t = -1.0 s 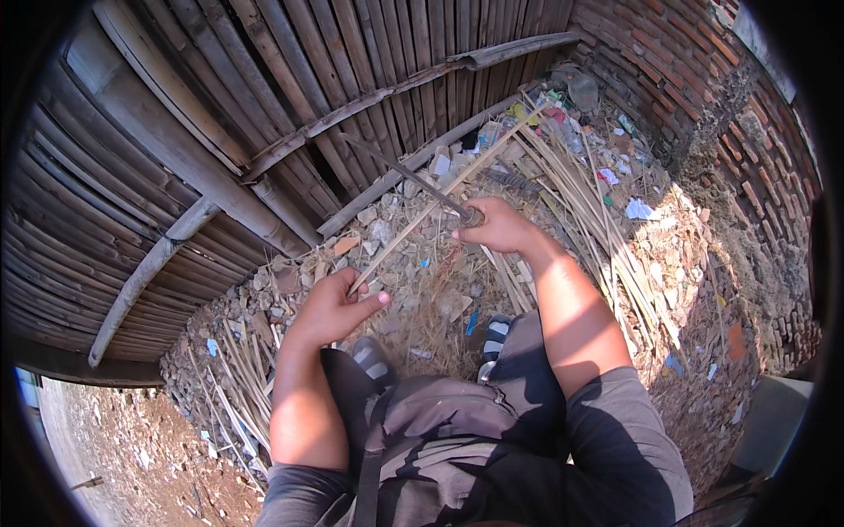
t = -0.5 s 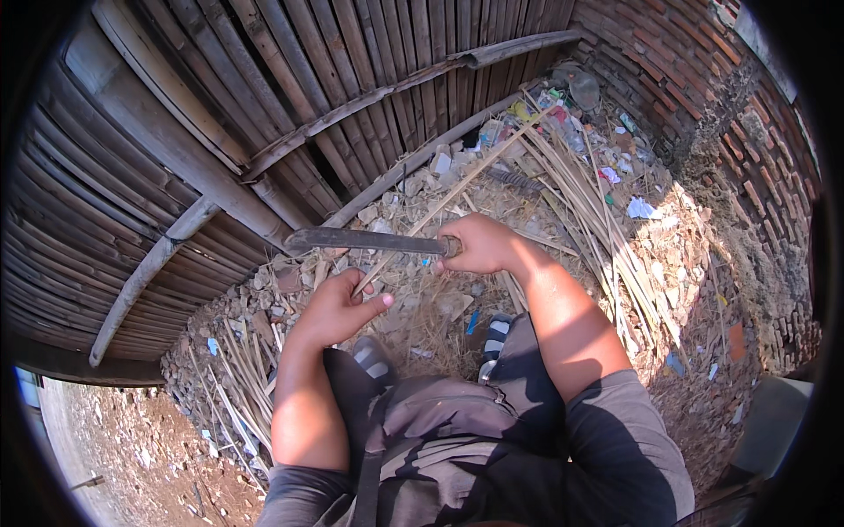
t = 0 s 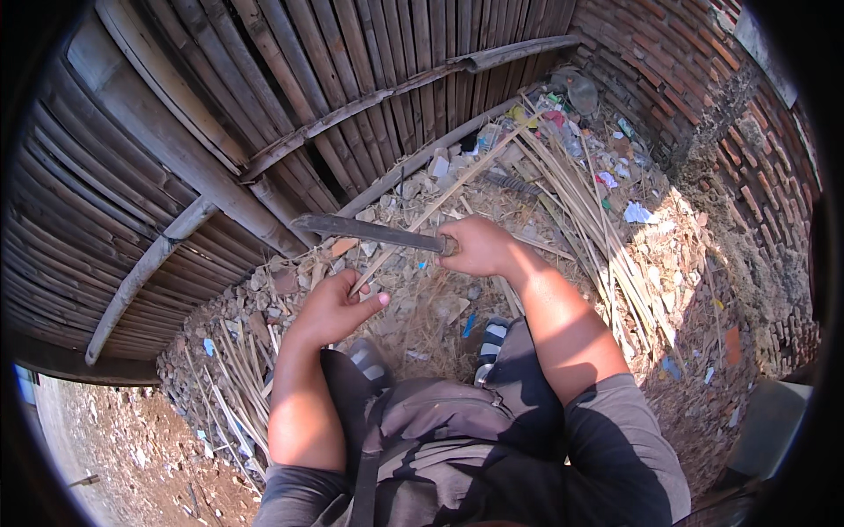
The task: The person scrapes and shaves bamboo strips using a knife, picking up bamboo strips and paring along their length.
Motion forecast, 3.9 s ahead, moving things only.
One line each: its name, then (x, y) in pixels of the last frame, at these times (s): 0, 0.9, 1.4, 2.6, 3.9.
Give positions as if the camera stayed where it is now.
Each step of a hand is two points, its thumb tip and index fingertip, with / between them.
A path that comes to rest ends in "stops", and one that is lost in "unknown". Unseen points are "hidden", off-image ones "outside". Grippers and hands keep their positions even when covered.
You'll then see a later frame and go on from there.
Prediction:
long dark-bladed knife: (381, 233) (389, 217) (387, 217) (393, 224) (403, 218)
long thin bamboo strip: (429, 211) (436, 216) (430, 220) (429, 224) (419, 239)
right hand: (439, 261)/(440, 235) (447, 260)/(450, 239) (443, 257)/(448, 237) (448, 261)/(450, 239) (455, 257)/(458, 235)

